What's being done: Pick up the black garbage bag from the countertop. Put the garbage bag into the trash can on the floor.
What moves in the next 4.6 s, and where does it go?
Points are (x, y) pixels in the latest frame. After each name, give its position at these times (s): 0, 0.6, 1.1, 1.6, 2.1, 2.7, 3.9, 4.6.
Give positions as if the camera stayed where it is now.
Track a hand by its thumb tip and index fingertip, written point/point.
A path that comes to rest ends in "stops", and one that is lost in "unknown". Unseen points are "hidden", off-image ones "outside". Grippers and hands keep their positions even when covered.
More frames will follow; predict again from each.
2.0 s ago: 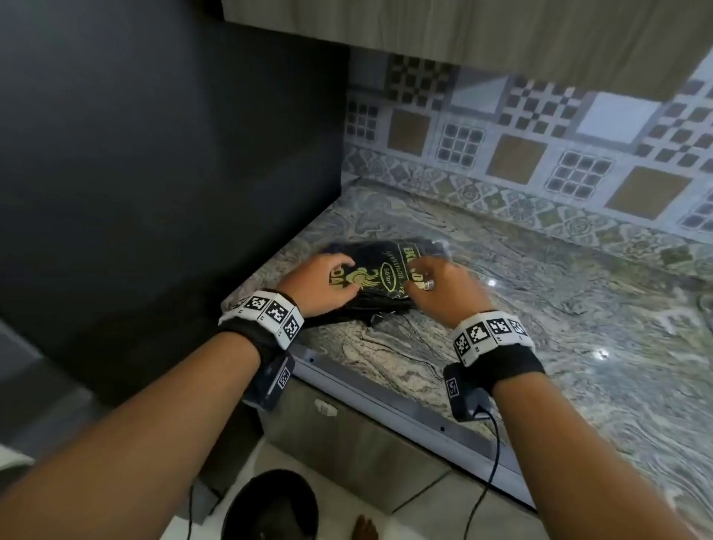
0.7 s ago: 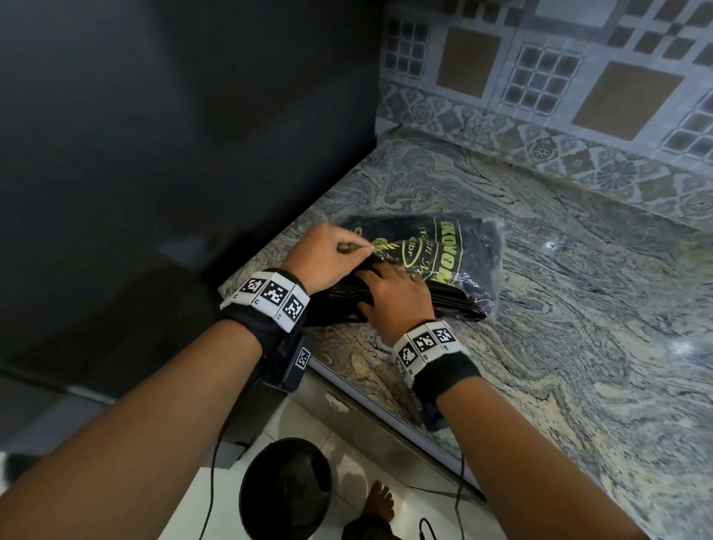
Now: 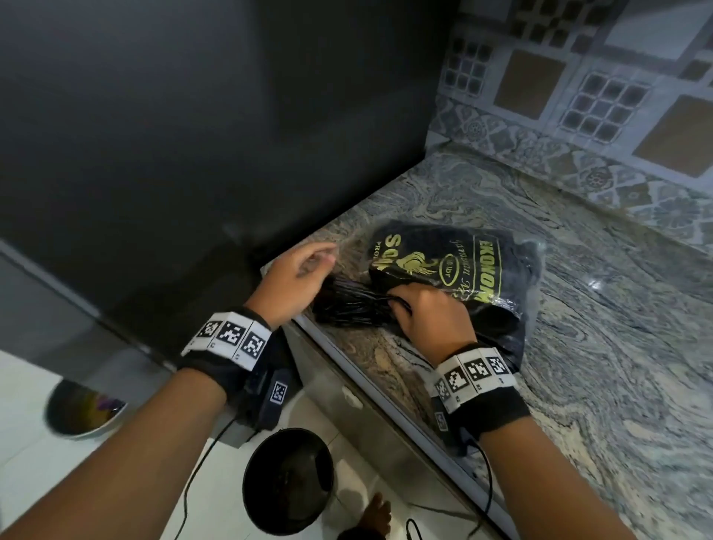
black garbage bag: (373, 306) (371, 341) (299, 398) (159, 450) (177, 488) (213, 486) (236, 482) (254, 469)
left hand: (334, 256)/(341, 244) (323, 370)/(324, 353) (203, 393)/(207, 392) outside (67, 500)/(77, 491) (95, 529)/(103, 519) (198, 517)/(200, 512) (233, 511)/(234, 505)
right hand: (393, 301)/(387, 294) (388, 328)/(382, 315) (305, 372)/(309, 356) (213, 392)/(214, 384) (190, 445)/(206, 433) (247, 412)/(238, 414) (281, 426)/(281, 426) (279, 435)/(282, 439)

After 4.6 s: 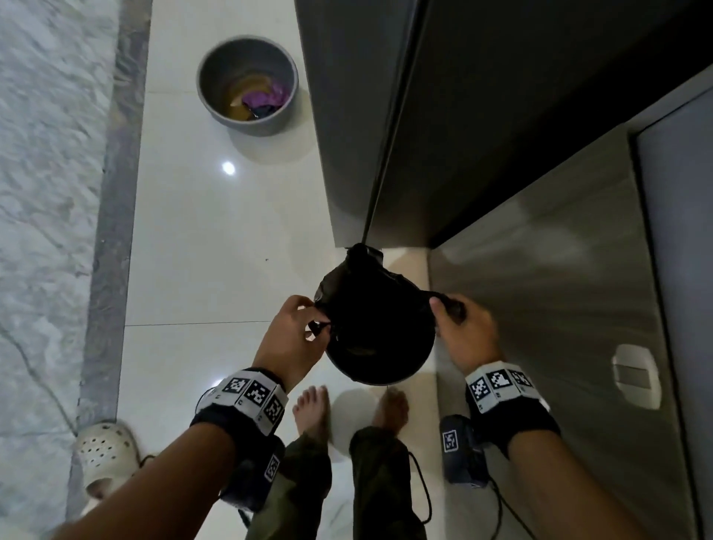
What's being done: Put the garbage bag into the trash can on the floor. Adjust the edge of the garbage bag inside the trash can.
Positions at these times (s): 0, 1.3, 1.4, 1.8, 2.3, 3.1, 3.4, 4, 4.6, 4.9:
left hand: (327, 329)/(330, 323) (316, 307)/(301, 312) (322, 309)/(300, 299) (317, 320)/(292, 281) (322, 311)/(300, 283) (309, 287)/(319, 273) (341, 280)/(324, 267) (353, 296)/(336, 287) (331, 337)/(312, 309) (331, 340)/(336, 323)
right hand: (432, 298)/(429, 304) (435, 318)/(457, 295) (431, 315)/(454, 284) (446, 313)/(467, 279) (414, 289)/(442, 275) (435, 282)/(421, 280) (415, 272)/(416, 274) (409, 283)/(413, 306) (431, 338)/(443, 313) (424, 346)/(422, 331)

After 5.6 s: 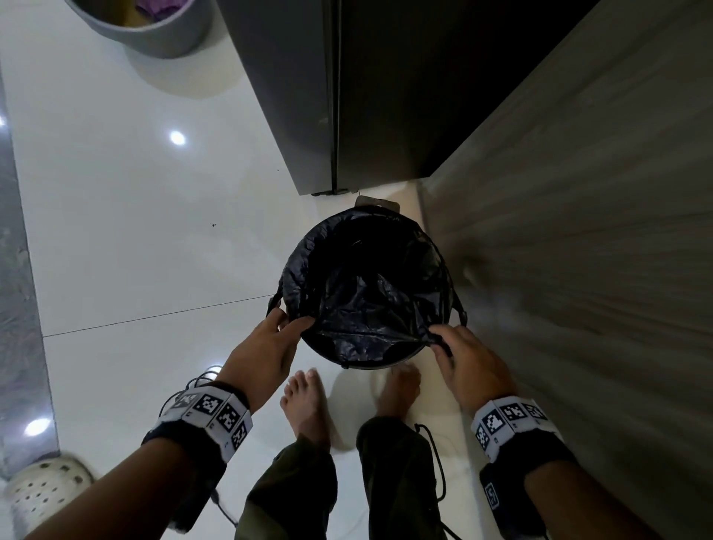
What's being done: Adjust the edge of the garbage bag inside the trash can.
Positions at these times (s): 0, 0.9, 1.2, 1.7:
left hand: (294, 340)/(314, 318) (293, 356)/(312, 359) (298, 338)/(306, 332) (364, 325)/(367, 299)
right hand: (434, 346)/(430, 329) (421, 349)/(419, 349) (424, 339)/(428, 336) (390, 277)/(378, 275)

